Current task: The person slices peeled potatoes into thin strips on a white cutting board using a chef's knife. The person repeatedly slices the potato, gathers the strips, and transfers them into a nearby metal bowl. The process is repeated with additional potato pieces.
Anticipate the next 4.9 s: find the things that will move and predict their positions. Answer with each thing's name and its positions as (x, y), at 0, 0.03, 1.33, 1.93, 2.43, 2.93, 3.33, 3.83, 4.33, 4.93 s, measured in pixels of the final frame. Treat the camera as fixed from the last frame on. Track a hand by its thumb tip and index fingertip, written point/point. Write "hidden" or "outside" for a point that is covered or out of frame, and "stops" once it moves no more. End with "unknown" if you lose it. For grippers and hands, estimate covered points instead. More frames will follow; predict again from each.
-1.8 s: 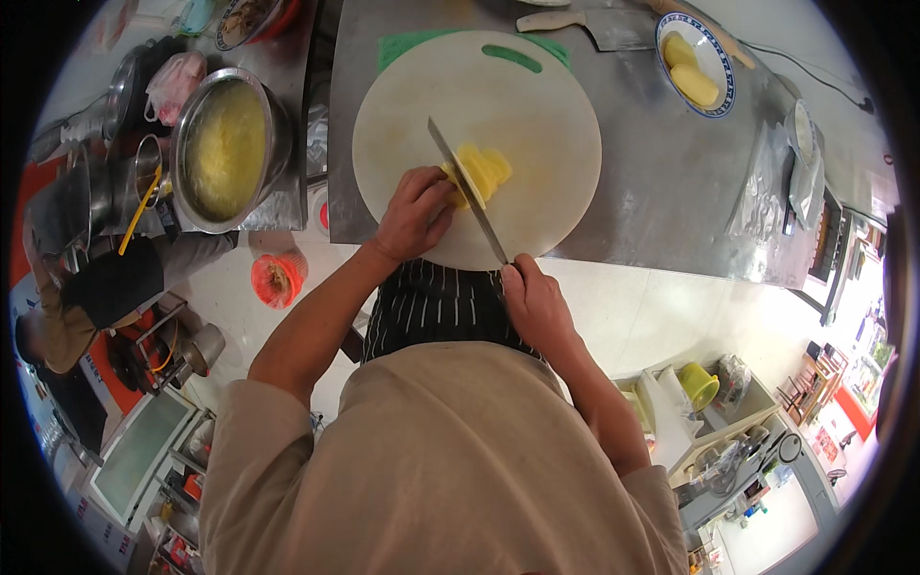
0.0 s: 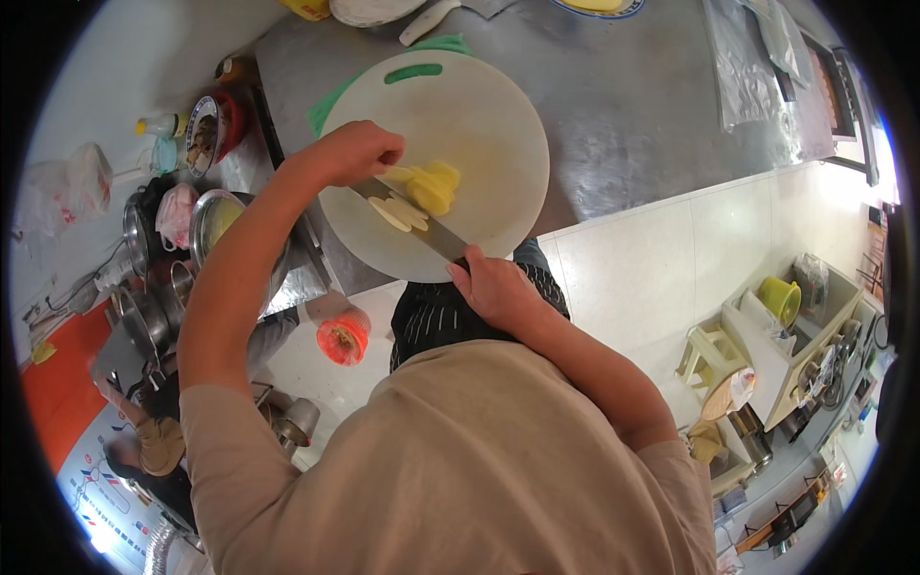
cleaver with black handle: (424, 227) (424, 228) (427, 231) (424, 227) (424, 227) (424, 229) (427, 229) (426, 214) (438, 211) (440, 235)
left hand: (382, 172)/(385, 167) (387, 176)/(389, 171) (413, 208)/(409, 196) (392, 201)/(396, 196) (393, 196)/(395, 194) (395, 195)/(390, 191) (420, 188)/(416, 181) (413, 234)/(412, 216) (420, 232)/(416, 215) (421, 232)/(414, 215)
right hand: (452, 269)/(475, 266) (452, 269)/(474, 266) (449, 267)/(471, 265) (448, 267)/(470, 263) (447, 266)/(470, 263) (446, 266)/(469, 263) (449, 265)/(470, 262) (464, 255)/(482, 257) (488, 265)/(500, 264) (494, 294)/(510, 292)

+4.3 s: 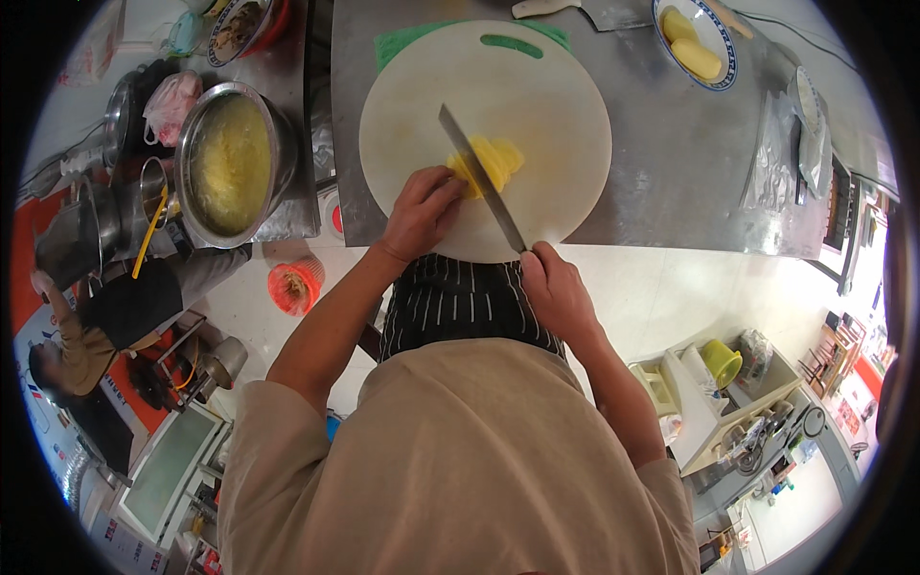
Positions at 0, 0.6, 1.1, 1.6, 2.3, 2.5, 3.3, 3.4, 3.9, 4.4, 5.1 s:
cleaver with black handle: (487, 188) (484, 213) (479, 204) (484, 203) (481, 197) (487, 197) (482, 194) (483, 197) (478, 198) (481, 202) (480, 194)
right hand: (525, 258)/(529, 260) (525, 289)/(535, 290) (511, 265)/(521, 267) (525, 281)/(533, 278) (517, 259)/(525, 260) (527, 271)/(533, 269) (520, 263)/(528, 266) (522, 271)/(529, 271) (510, 261)/(521, 264) (521, 275)/(528, 273) (517, 270)/(525, 269)

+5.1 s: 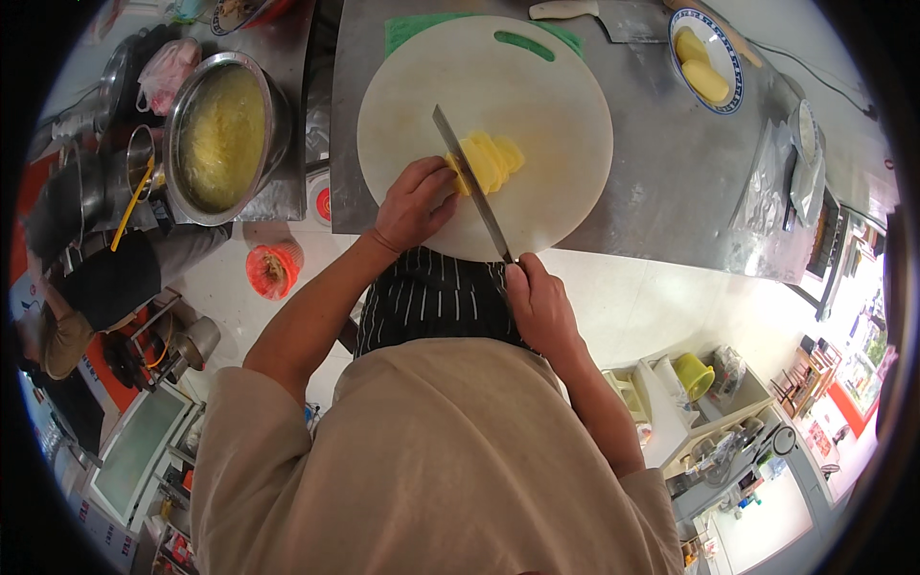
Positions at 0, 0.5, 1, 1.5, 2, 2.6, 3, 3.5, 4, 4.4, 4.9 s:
right hand: (508, 271)/(514, 270) (501, 263)/(510, 265) (511, 271)/(517, 270) (503, 265)/(511, 268) (511, 270)/(516, 269) (500, 258)/(510, 262) (500, 251)/(509, 258) (504, 259)/(511, 264) (508, 276)/(516, 272) (497, 250)/(505, 255) (499, 245)/(507, 253)

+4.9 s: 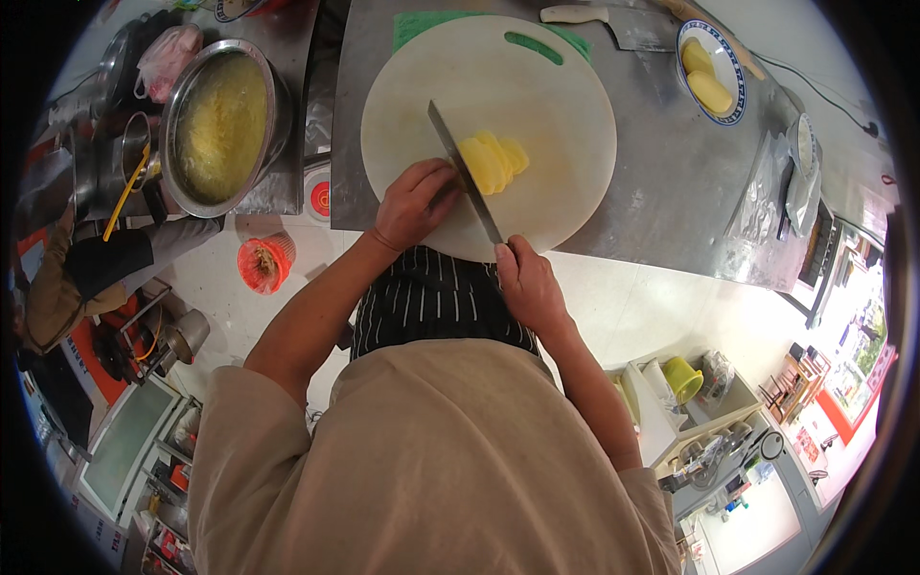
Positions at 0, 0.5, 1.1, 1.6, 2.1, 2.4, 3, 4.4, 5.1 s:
cleaver with black handle: (470, 183) (477, 197) (467, 184) (470, 181) (477, 191) (479, 199) (471, 182) (477, 200) (470, 180)
right hand: (501, 247)/(508, 254) (509, 269)/(515, 270) (496, 250)/(504, 254) (498, 245)/(507, 251) (511, 265)/(517, 270) (513, 272)/(518, 274) (500, 247)/(507, 252) (511, 270)/(517, 275) (501, 244)/(507, 250)

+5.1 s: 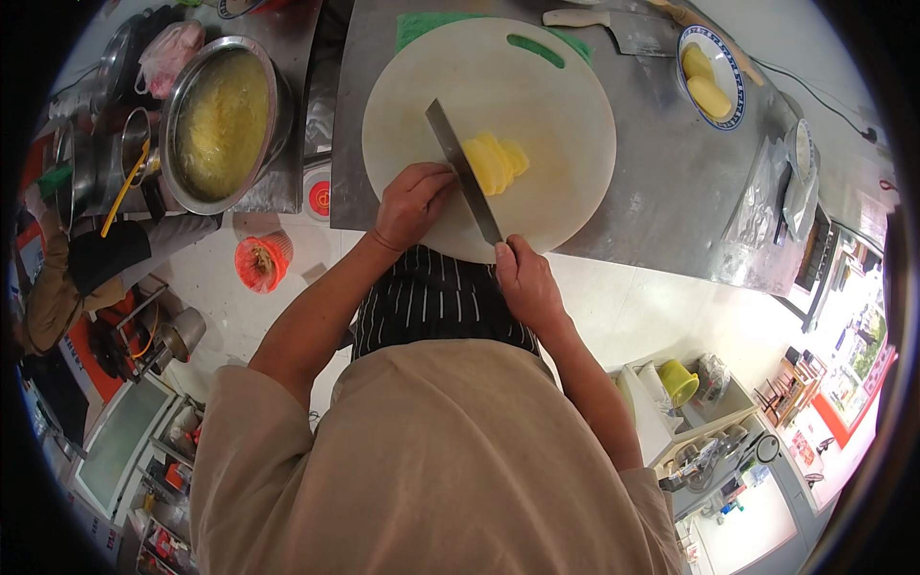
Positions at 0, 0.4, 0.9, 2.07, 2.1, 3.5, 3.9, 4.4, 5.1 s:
cleaver with black handle: (469, 181) (469, 181) (473, 200) (526, 188) (528, 188) (529, 193) (505, 221) (550, 224) (553, 183)
peeled sliced potato: (492, 165) (491, 163) (489, 163) (489, 165) (490, 165) (481, 166) (495, 160) (472, 162) (498, 158)
left hand: (448, 187)/(450, 175) (448, 188)/(452, 175) (447, 188)/(451, 175) (464, 173)/(486, 148) (463, 176)/(487, 151) (447, 151)/(468, 130) (477, 188)/(496, 158) (440, 176)/(449, 171) (502, 182)/(516, 146)
right hand: (499, 246)/(505, 251) (502, 247)/(509, 257) (507, 270)/(514, 274) (543, 274)/(545, 269) (546, 273)/(546, 269) (543, 273)/(550, 265) (531, 284)/(555, 280) (562, 295)/(574, 299) (556, 254)/(559, 260)

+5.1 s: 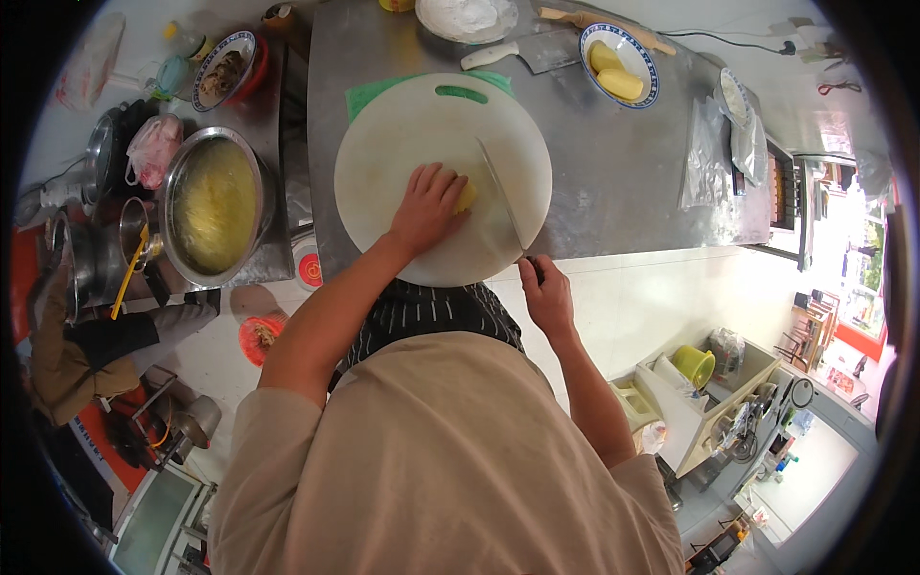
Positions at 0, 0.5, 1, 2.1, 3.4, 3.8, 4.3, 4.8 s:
cleaver with black handle: (505, 203) (510, 207) (504, 219) (505, 214) (492, 211) (488, 211) stops
left hand: (462, 214)/(466, 180) (471, 211)/(479, 175) (449, 222)/(469, 188) (455, 217)/(471, 181) (448, 204)/(461, 197) stops
right hand: (522, 262)/(528, 268) (526, 267)/(530, 274) (512, 279)/(520, 285) (521, 280)/(528, 281) (522, 273)/(522, 267) (522, 271)/(519, 262) stops

